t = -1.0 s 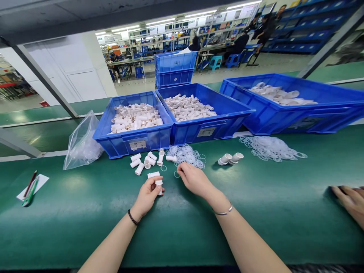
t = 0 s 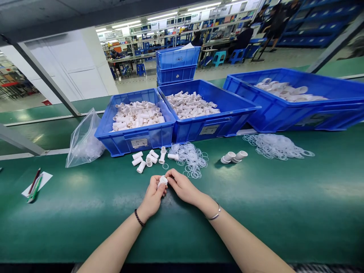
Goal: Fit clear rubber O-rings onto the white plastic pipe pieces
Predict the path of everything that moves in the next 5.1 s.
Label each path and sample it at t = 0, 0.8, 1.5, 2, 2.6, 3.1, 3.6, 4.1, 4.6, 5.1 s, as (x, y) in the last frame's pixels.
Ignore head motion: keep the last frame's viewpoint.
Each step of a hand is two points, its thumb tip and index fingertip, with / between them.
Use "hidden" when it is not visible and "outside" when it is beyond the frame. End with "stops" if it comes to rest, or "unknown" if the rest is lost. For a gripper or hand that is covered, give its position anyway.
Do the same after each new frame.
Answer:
white plastic pipe piece: (163, 181) (184, 167) hidden hidden hidden (175, 178) hidden hidden hidden hidden
white plastic pipe piece: (157, 177) (160, 184) (162, 184) (161, 185) (161, 184) (160, 187) (170, 189) (166, 188) (165, 177) (221, 153)
left hand: (164, 182)/(164, 182) (162, 184)/(161, 177) (164, 184)/(158, 176) (166, 186)/(163, 183) (160, 179)/(163, 181) (161, 179)/(162, 185) (171, 188)/(171, 186) (168, 184)/(166, 174) (160, 179)/(160, 177) (141, 171)/(140, 165)
right hand: (168, 177)/(166, 180) (187, 158)/(183, 161) (184, 168)/(183, 170) (168, 180)/(167, 182) (167, 177)/(166, 179) (167, 179)/(166, 175) (172, 176)/(166, 175) (172, 179)/(166, 171) (170, 179)/(166, 178) (224, 151)/(225, 151)

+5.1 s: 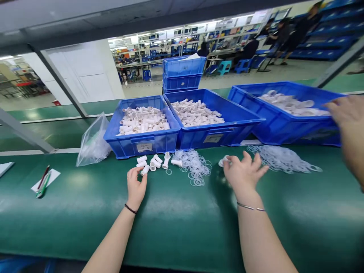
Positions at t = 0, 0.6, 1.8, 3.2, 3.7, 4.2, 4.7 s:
white plastic pipe piece: (144, 170) (145, 175) (163, 189) (160, 187) (159, 181) (159, 182) (162, 188)
white plastic pipe piece: (176, 162) (176, 162) (176, 162) (168, 182) hidden hidden hidden
left hand: (145, 174)/(144, 168) (146, 174)/(143, 169) (167, 191)/(165, 189) (167, 190)/(164, 183) (163, 183)/(161, 174) (164, 186)/(161, 176) (167, 189)/(165, 186)
right hand: (227, 160)/(228, 160) (185, 168)/(187, 168) (169, 184)/(169, 187) (173, 179)/(166, 178) (173, 172)/(169, 167) (174, 171)/(173, 173) (167, 182)/(166, 185)

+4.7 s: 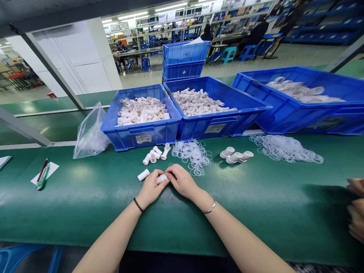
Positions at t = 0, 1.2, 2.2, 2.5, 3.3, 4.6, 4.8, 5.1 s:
white plastic pipe piece: (162, 179) (161, 179) (161, 179) (160, 180) (160, 176) (234, 166) (247, 164) (246, 165)
white plastic pipe piece: (143, 174) (143, 174) (143, 174) (143, 174) (143, 174) (158, 186) (162, 181) (169, 176)
left hand: (167, 180)/(165, 177) (161, 171)/(162, 173) (161, 170)/(162, 174) (161, 170)/(162, 171) (158, 170)/(158, 170) (153, 189)/(152, 188) (159, 186)/(157, 184) (167, 182)/(166, 179)
right hand: (167, 173)/(166, 175) (165, 171)/(163, 171) (166, 172)/(164, 172) (167, 172)/(163, 173) (164, 188)/(165, 183) unknown

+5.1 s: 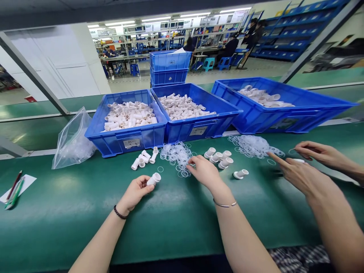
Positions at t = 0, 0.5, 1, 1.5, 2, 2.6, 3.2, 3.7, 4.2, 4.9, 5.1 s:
white plastic pipe piece: (154, 180) (152, 179) (153, 178) (152, 178) (156, 183) (153, 186) (154, 188) (151, 183) (147, 183) (151, 182) (152, 180)
white plastic pipe piece: (153, 158) (153, 158) (153, 158) (153, 158) (153, 158) (153, 158) (153, 158) (153, 158) (153, 158) (158, 174) hidden
clear rubber O-ring: hidden (177, 170) (168, 173) (168, 173) (163, 178) hidden hidden hidden hidden hidden hidden
left hand: (155, 186)/(154, 183) (154, 183)/(156, 180) (156, 182)/(154, 182) (156, 182)/(151, 183) (158, 189)/(155, 186) (159, 187)/(157, 184) (157, 193)/(159, 184) (152, 178)/(152, 179) (146, 175)/(149, 180) (155, 184)/(154, 176) (156, 183)/(153, 174)
right hand: (189, 165)/(189, 165) (178, 171)/(178, 173) (171, 175)/(171, 177) (172, 173)/(172, 176) (164, 176)/(165, 179) (158, 179)/(157, 182) (157, 178)/(159, 182) (153, 179)/(153, 179) (155, 176)/(153, 171) (158, 173)/(158, 167) (158, 173)/(155, 167)

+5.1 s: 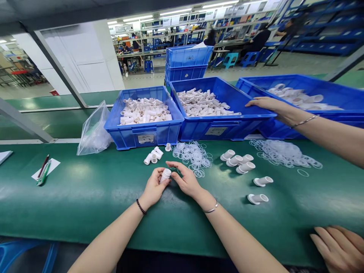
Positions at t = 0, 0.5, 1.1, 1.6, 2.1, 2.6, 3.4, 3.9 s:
white plastic pipe piece: (166, 176) (160, 174) (164, 179) (165, 176) (162, 179) (157, 173) (232, 165) (234, 170)
white plastic pipe piece: (148, 159) (148, 159) (148, 159) (148, 159) (148, 159) (148, 159) (147, 160) (136, 156)
left hand: (169, 179)/(166, 170) (165, 177)/(162, 167) (168, 180)/(168, 179) (166, 176)/(166, 173) (162, 170)/(163, 174) (152, 165)/(155, 169) (148, 166)/(149, 160) (137, 159)/(133, 156)
right hand: (172, 169)/(168, 163) (173, 164)/(172, 167) (168, 172)/(167, 176) (168, 168)/(168, 173) (167, 170)/(165, 172) (163, 182)/(159, 180) (232, 163)/(235, 161) (181, 171)/(176, 164)

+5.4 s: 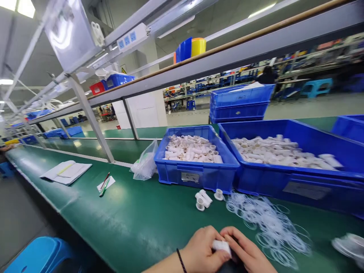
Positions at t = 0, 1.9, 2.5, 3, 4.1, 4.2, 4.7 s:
white plastic pipe piece: (222, 247) (217, 241) (225, 239) hidden hidden hidden hidden
white plastic pipe piece: (200, 204) (200, 204) (200, 204) (197, 203) (196, 215) (196, 215) (210, 230)
left hand: (224, 254)/(221, 242) (222, 236)/(214, 228) (214, 228)/(216, 224) (198, 211)/(199, 199) (205, 221)/(199, 209) (205, 220)/(198, 209) (217, 243)/(213, 225)
right hand: (220, 230)/(219, 239) (212, 239)/(210, 232) (225, 240)/(221, 228) (281, 229)/(280, 227) (238, 233)/(235, 231) (238, 233)/(236, 230) (224, 234)/(218, 232)

